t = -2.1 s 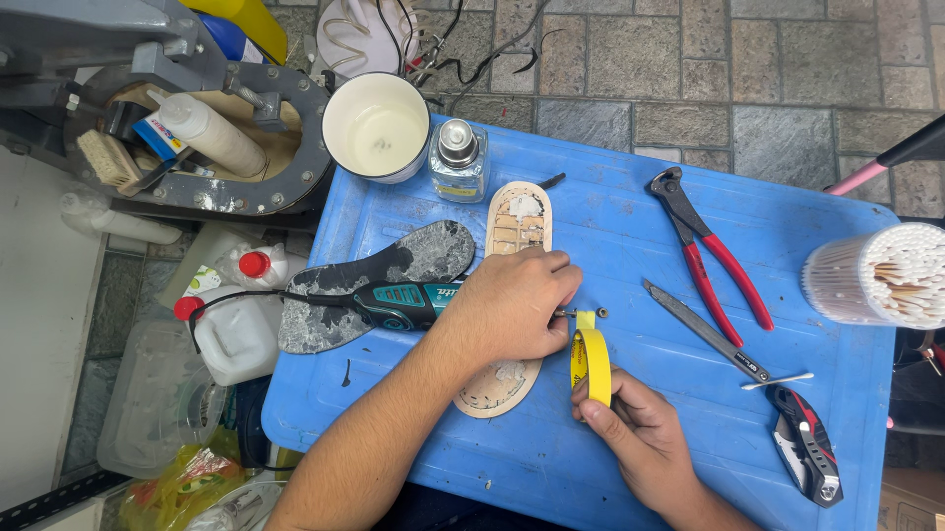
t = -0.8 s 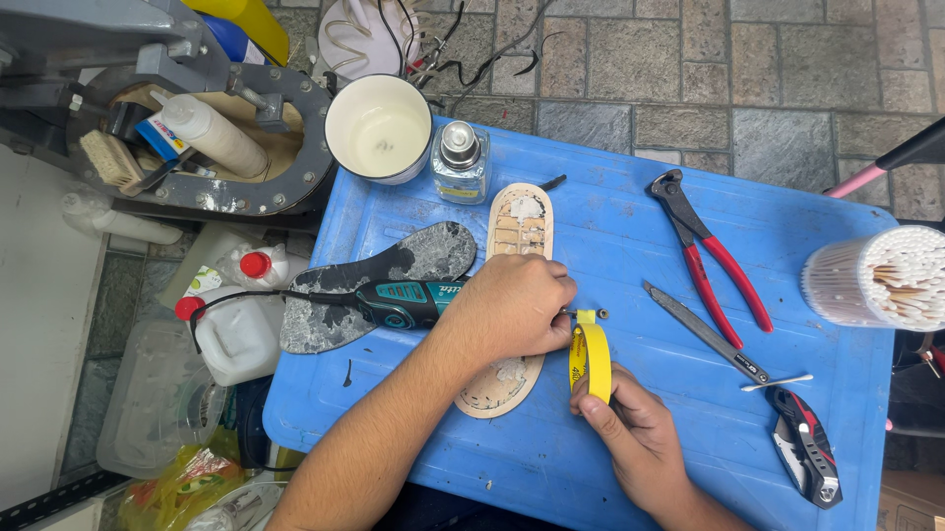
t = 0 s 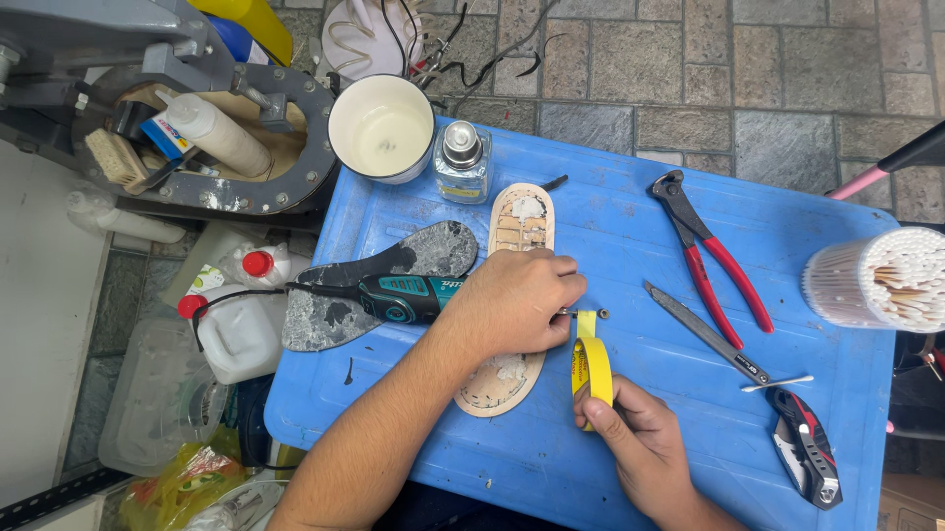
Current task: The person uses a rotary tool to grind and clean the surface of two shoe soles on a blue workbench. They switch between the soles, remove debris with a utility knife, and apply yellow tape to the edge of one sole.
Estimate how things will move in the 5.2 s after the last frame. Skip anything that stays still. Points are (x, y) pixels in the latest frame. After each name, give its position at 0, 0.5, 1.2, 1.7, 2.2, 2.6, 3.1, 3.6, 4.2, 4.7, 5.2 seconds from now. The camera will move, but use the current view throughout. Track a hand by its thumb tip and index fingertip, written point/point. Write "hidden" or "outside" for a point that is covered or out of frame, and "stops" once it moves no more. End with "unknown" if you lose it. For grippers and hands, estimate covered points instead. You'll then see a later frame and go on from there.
left hand: (563, 322)/(558, 300) (564, 318)/(554, 311) (560, 319)/(555, 300) (563, 319)/(550, 306) (562, 321)/(553, 299) (562, 322)/(551, 303) (562, 322)/(552, 300) (564, 324)/(554, 302) (566, 323)/(557, 303) (588, 348)/(597, 320) (581, 352)/(594, 323)
right hand: (593, 408)/(578, 411) (595, 406)/(580, 412) (600, 402)/(582, 406) (598, 395)/(580, 398) (599, 391)/(581, 396) (598, 388)/(582, 394) (600, 386)/(583, 393) (599, 385)/(583, 393) (601, 385)/(585, 390) (603, 398)/(616, 375) (668, 314)/(671, 292)

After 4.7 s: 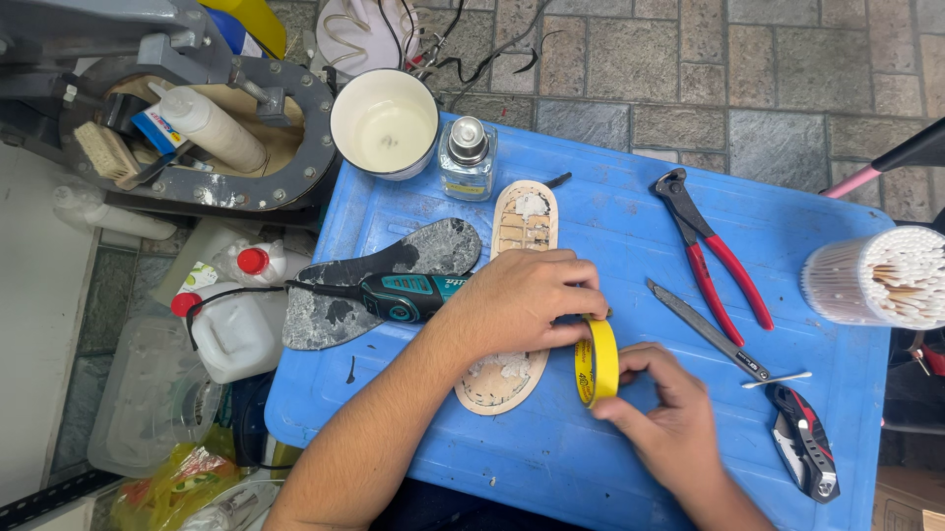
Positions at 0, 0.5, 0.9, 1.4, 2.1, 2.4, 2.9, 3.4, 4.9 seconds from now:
yellow tape roll: (596, 363) (598, 366) (597, 367) (600, 370) (588, 370) (582, 369) (569, 381) (573, 377) (573, 400)
flat metal file: (709, 330) (696, 320) (679, 320) (679, 324) (672, 330) (674, 330) (685, 344) (695, 344) (691, 337)
small brown sanding band: (608, 313) hidden hidden hidden hidden (601, 314) (626, 273) stops
left hand: (587, 344)/(596, 317) (580, 348)/(593, 320) (581, 342)/(582, 323) (582, 348)/(580, 330) (580, 343)/(571, 329) (574, 344)/(567, 329) (569, 350)/(570, 340) (552, 360)/(575, 329) (567, 331)/(566, 306)
right hand: (601, 395)/(614, 371) (665, 311)/(669, 289) (636, 331)/(626, 307) (644, 336)/(627, 309) (634, 342)/(612, 317) (643, 349)/(615, 324) (653, 342)/(645, 326) (612, 343)/(613, 312) (589, 324)/(598, 290)

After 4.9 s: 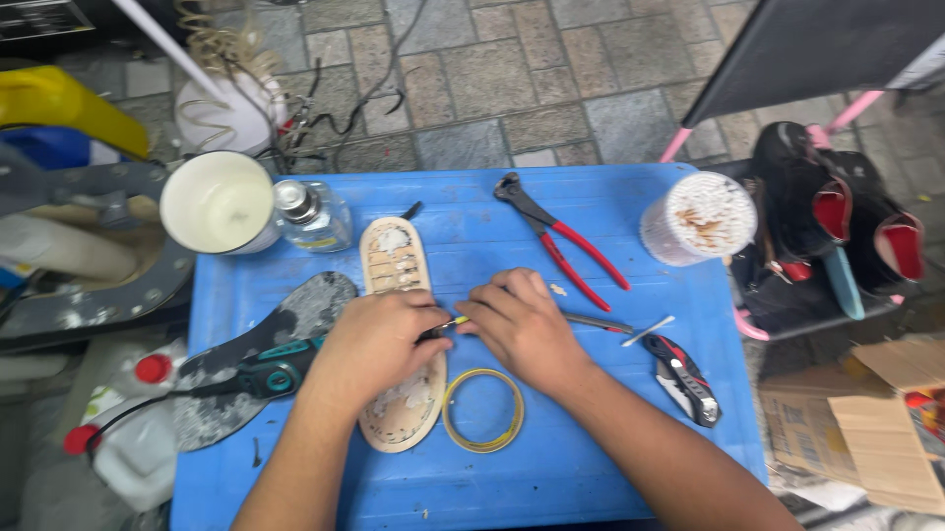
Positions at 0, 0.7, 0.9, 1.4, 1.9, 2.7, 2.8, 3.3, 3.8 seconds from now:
teal and black rotary tool: (313, 360) (335, 346) (354, 339) (338, 342) (313, 350) (294, 343) stops
small dark scissors: hidden (744, 229) (733, 220) (749, 239) (672, 263) (465, 330) (465, 330) (462, 328) (487, 320)
left hand: (447, 347)/(443, 323) (458, 326)/(452, 310) (448, 324)/(439, 304) (458, 325)/(451, 305) (448, 306)/(434, 298) (428, 293)/(420, 283) (429, 294)/(422, 284) (431, 297)/(427, 283) (438, 302)/(423, 297)
right hand: (462, 334)/(458, 301) (728, 254)/(733, 241) (724, 242)/(721, 230) (730, 254)/(735, 249) (743, 318)/(808, 274) (463, 304)/(440, 287) (461, 304)/(438, 284) (458, 304)/(438, 285) (475, 315)/(470, 275)

